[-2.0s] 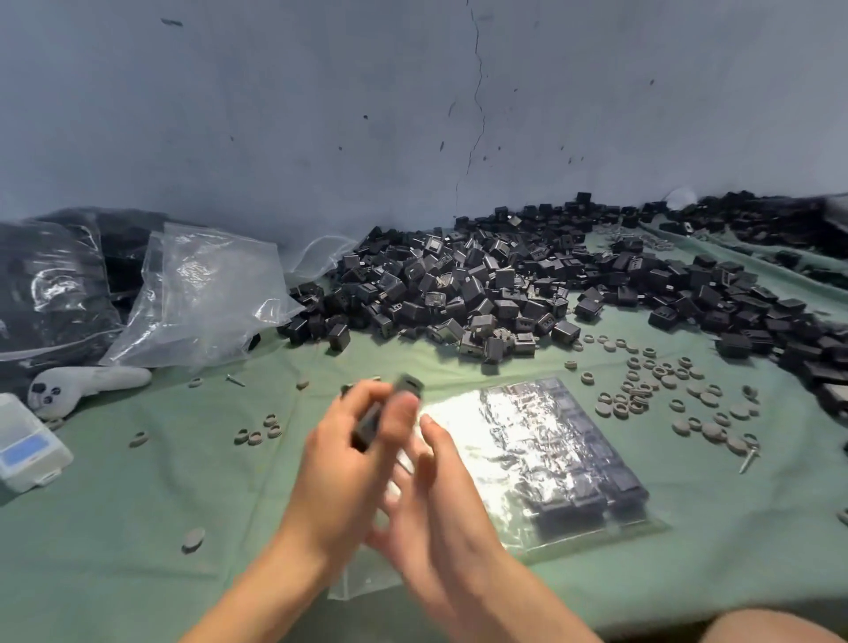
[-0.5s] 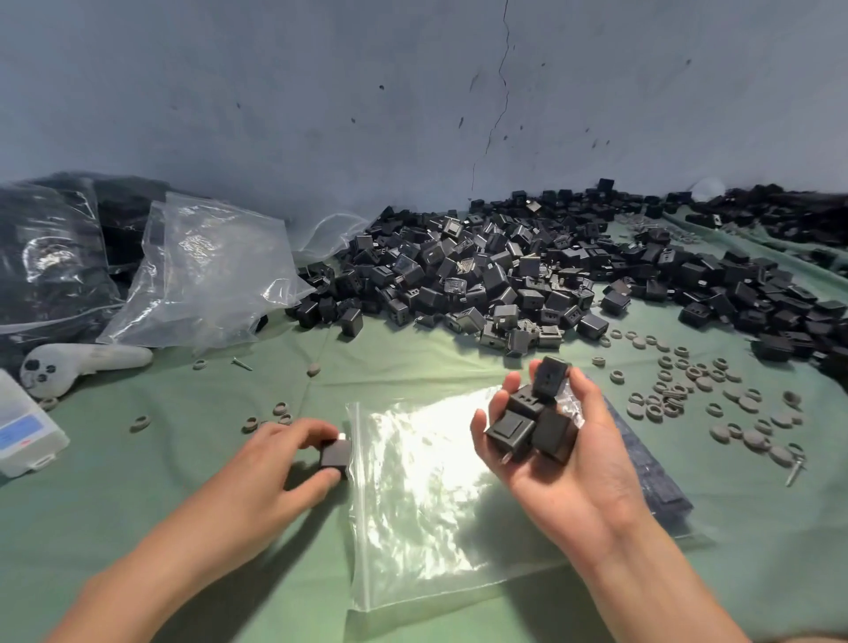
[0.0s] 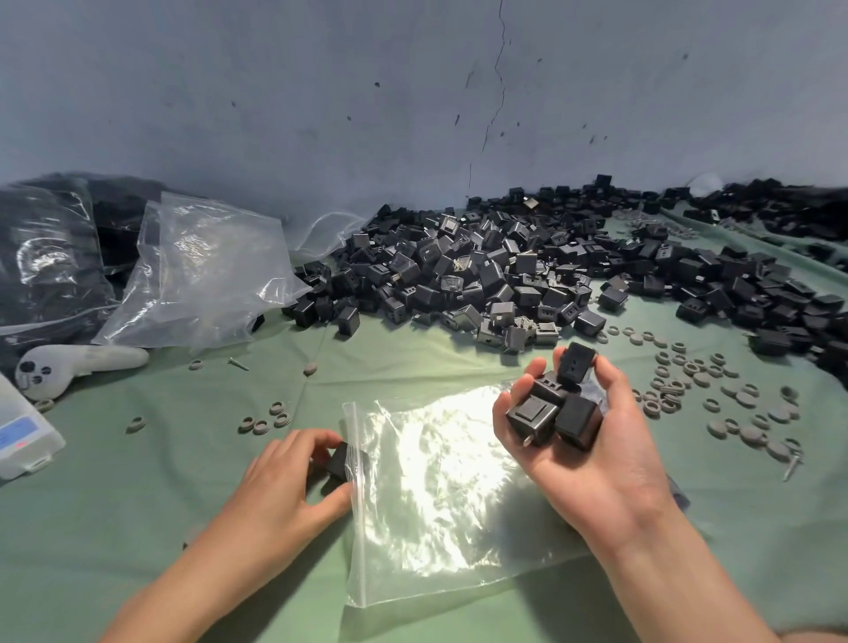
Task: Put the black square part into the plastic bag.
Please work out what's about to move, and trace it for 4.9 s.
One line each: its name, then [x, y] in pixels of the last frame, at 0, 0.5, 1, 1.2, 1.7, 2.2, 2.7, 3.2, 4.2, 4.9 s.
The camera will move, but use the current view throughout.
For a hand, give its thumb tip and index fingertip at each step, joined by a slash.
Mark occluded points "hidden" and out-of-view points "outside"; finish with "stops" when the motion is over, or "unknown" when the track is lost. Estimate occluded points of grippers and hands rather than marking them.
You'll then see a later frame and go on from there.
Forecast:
black square charger: [344, 463] [369, 466] [380, 455] [399, 439] [460, 418] [471, 415] [492, 396] stops
black square charger: [575, 365] [583, 363] [610, 354] [623, 330] [604, 316] [624, 313] [607, 318] [563, 332] [323, 387] [380, 484]
black square charger: [550, 390] [557, 388] [581, 379] [595, 355] [579, 342] [597, 337] [583, 343] [557, 363] [474, 406] [577, 371]
black square charger: [531, 416] [539, 415] [564, 402] [576, 376] [563, 365] [577, 360] [568, 367] [547, 393] [475, 445] [571, 400]
black square charger: [578, 420] [584, 418] [611, 404] [622, 377] [604, 362] [619, 358] [607, 363] [584, 389] [509, 447] [609, 397]
left hand: [360, 491]/[350, 450] [352, 432]/[333, 472] [368, 503]/[383, 475] [387, 487]/[410, 448] [451, 468]/[462, 426] [472, 463]/[461, 465] [483, 458]/[494, 413] [395, 430]/[389, 445] [332, 398]/[330, 377] [371, 505]/[377, 472]
right hand: [588, 348]/[546, 347] [597, 348]/[555, 347] [623, 342]/[580, 342] [633, 319]/[588, 320] [608, 302]/[570, 312] [630, 298]/[586, 306] [612, 305]/[575, 315] [569, 319]/[530, 339] [459, 377]/[440, 376] [573, 349]/[557, 348]

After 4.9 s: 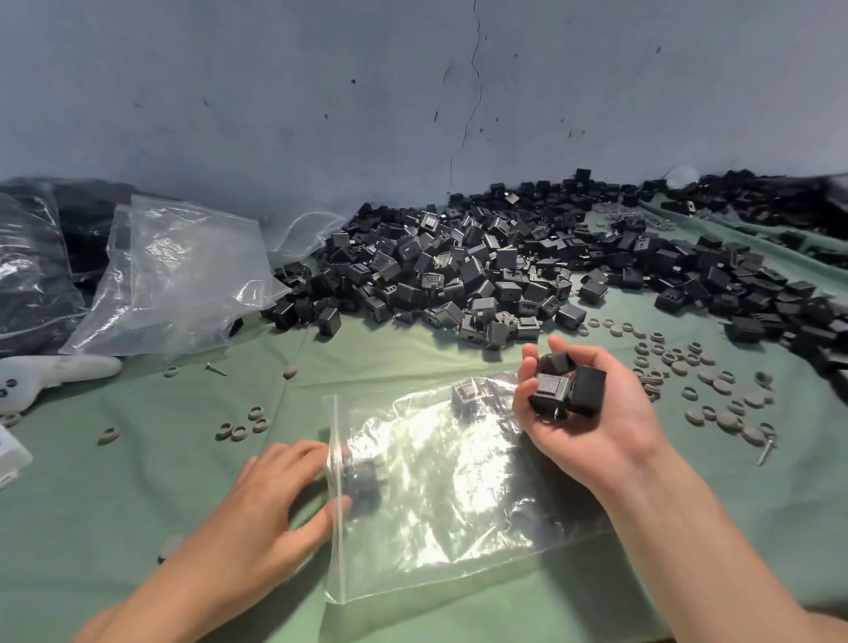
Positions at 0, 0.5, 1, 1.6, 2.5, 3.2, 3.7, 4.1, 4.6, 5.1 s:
black square charger: [359, 487] [435, 437] [460, 420] [464, 427] [473, 415] [482, 411] stops
black square charger: [555, 365] [563, 364] [568, 360] [569, 363] [567, 364] [567, 365] [543, 362] [446, 383] [319, 391] [376, 484]
black square charger: [550, 394] [559, 390] [562, 387] [562, 389] [562, 390] [562, 392] [540, 400] [473, 440] [457, 453] [560, 401]
black square charger: [587, 390] [594, 388] [599, 385] [598, 388] [598, 387] [598, 389] [573, 397] [513, 447] [497, 457] [591, 397]
left hand: [351, 508]/[358, 474] [441, 458]/[443, 440] [459, 460]/[469, 443] [465, 465]/[477, 457] [459, 461]/[480, 433] [458, 462]/[486, 429] [380, 449]/[400, 442] [347, 410]/[367, 402] [328, 405]/[324, 376] [381, 501]/[394, 461]
right hand: [550, 343]/[535, 342] [556, 342]/[543, 340] [565, 341]/[551, 327] [567, 344]/[550, 329] [564, 346]/[551, 338] [563, 347]/[552, 340] [542, 344]/[508, 353] [454, 380]/[435, 380] [445, 397]/[415, 390] [589, 358]/[555, 342]

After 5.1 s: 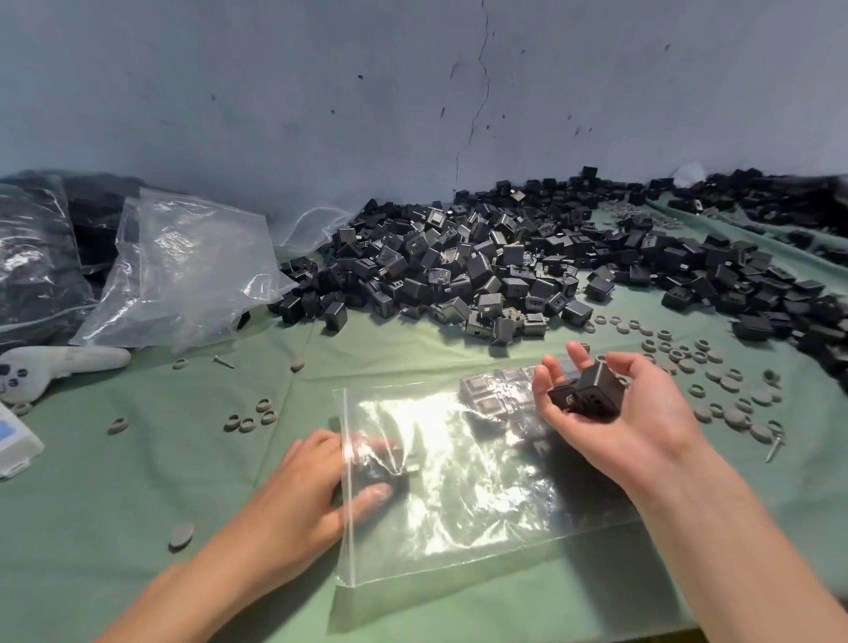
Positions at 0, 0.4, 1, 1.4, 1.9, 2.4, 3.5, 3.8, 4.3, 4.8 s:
black square charger: [384, 475] [444, 461] [483, 440] [501, 430] stops
black square charger: [567, 395] [573, 392] [575, 392] [569, 393] [563, 385] [512, 396] [335, 466] [368, 468] [405, 459] [420, 471]
black square charger: [599, 391] [604, 387] [605, 389] [600, 390] [594, 389] [554, 407] [561, 385] [566, 385] [587, 354] [608, 355]
left hand: [389, 491]/[401, 452] [436, 482]/[443, 422] [474, 455]/[478, 429] [496, 451]/[476, 449] [407, 425]/[426, 421] [321, 372]/[347, 371] [345, 433]/[344, 450] [333, 470]/[357, 446] [423, 463]/[403, 477] [411, 514]/[412, 409]
right hand: [597, 352]/[563, 336] [599, 350]/[566, 334] [593, 352]/[565, 335] [591, 352]/[562, 335] [582, 344]/[553, 329] [536, 358]/[509, 346] [566, 345]/[553, 331] [566, 347]/[555, 331] [584, 317]/[572, 306] [602, 320]/[592, 313]

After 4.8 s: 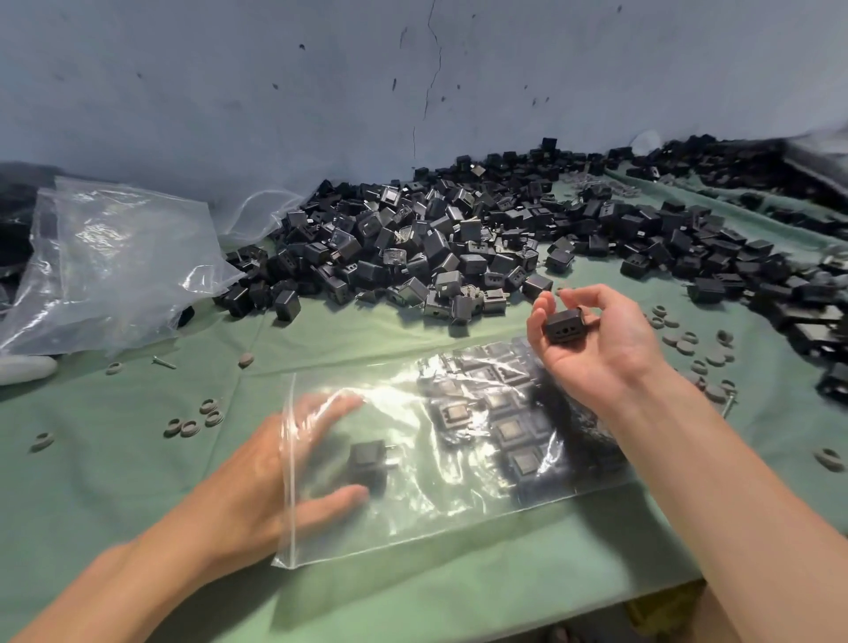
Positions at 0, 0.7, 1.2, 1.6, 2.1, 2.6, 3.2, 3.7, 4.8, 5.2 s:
black square charger: [368, 463] [446, 453] [441, 460] [451, 459] [470, 444] stops
black square charger: [564, 326] [540, 329] [540, 328] [532, 321] [514, 310] [449, 325] [234, 424] [360, 481] [442, 508] [449, 501]
left hand: [362, 509]/[362, 398] [455, 488]/[456, 445] [439, 495]/[453, 464] [443, 476]/[433, 472] [450, 442]/[414, 465] [259, 369]/[270, 400] [222, 408]/[233, 416] [368, 495]/[368, 474] [410, 539]/[426, 478] [433, 520]/[450, 472]
right hand: [556, 290]/[547, 285] [537, 297]/[533, 290] [537, 299]/[528, 296] [528, 322]/[521, 291] [503, 321]/[507, 296] [447, 341]/[438, 300] [434, 374]/[427, 324] [466, 373]/[454, 333] [443, 421]/[434, 367] [438, 423]/[433, 363]

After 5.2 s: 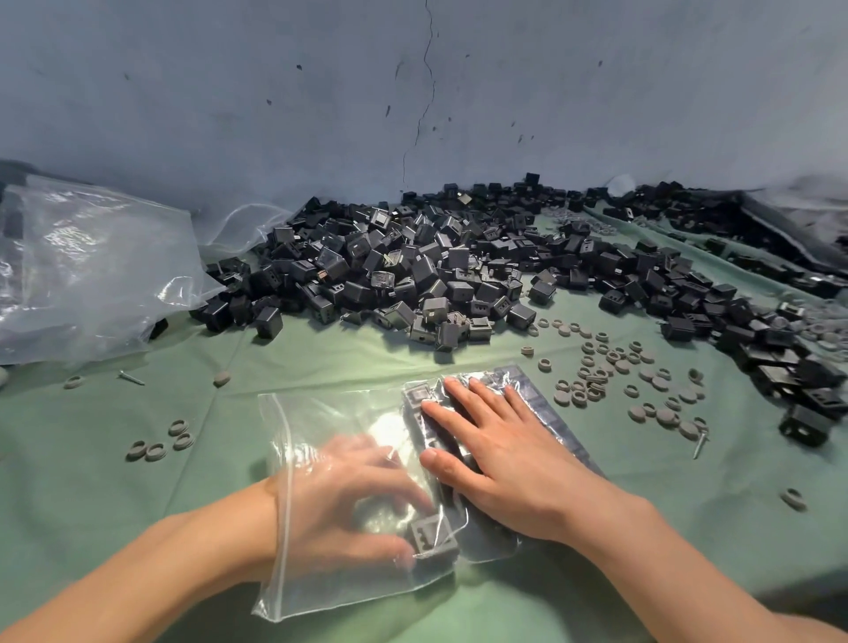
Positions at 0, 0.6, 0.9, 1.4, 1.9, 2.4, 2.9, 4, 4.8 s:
black square charger: [432, 536] [438, 534] [467, 514] stops
clear zip bag: [431, 488] [436, 495] [435, 491] [429, 492] [428, 485] [419, 472] stops
handful of black chargers: hidden hidden hidden hidden hidden hidden hidden [372, 308] [318, 278]
left hand: [418, 558]/[435, 507] [450, 512]/[413, 509] [357, 450]/[365, 470] [274, 449]/[283, 471] [219, 383]/[239, 404] [391, 313]/[371, 271] [412, 330]/[400, 284] [400, 332]/[384, 306] [299, 233]/[324, 254]
right hand: [425, 454]/[420, 391] [425, 456]/[420, 391] [439, 393]/[425, 367] [427, 402]/[425, 365] [399, 408]/[402, 367] [419, 362]/[416, 340] [480, 333]/[466, 320] [483, 331]/[468, 321] [461, 326]/[445, 300]

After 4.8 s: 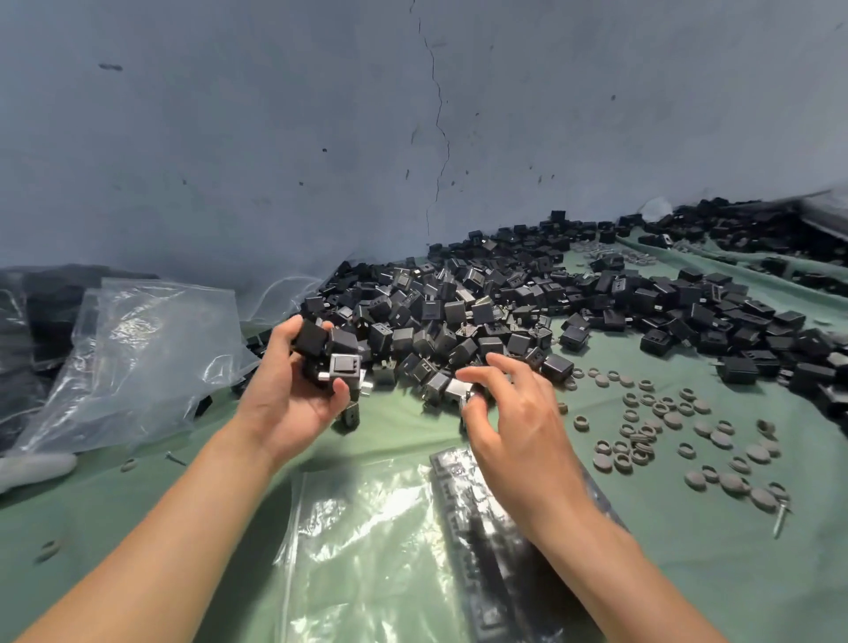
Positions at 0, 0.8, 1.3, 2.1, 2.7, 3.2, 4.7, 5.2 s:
clear zip bag: [444, 557] [444, 557] [444, 557] [444, 557] [450, 569] [446, 574] [444, 590] [444, 590]
handful of black chargers: [331, 355] [527, 434] [541, 428] [538, 442] [533, 442] [539, 433] [445, 505] [512, 477]
black square charger: hidden hidden [436, 425] [295, 570] [330, 517] [368, 508] hidden [407, 483]
black square charger: hidden hidden hidden hidden hidden hidden [384, 488] [216, 498]
left hand: [310, 315]/[336, 330] [579, 430]/[561, 403] [478, 418]/[467, 399] [299, 613]/[282, 545] [346, 540]/[338, 482] [347, 591]/[371, 528] [401, 492]/[400, 452] [224, 510]/[225, 458]
right hand: [473, 395]/[457, 367] [551, 411]/[511, 410] [557, 391]/[541, 397] [542, 404]/[528, 402] [535, 404]/[518, 400] [546, 397]/[529, 391] [431, 459]/[400, 452] [506, 426]/[469, 422]

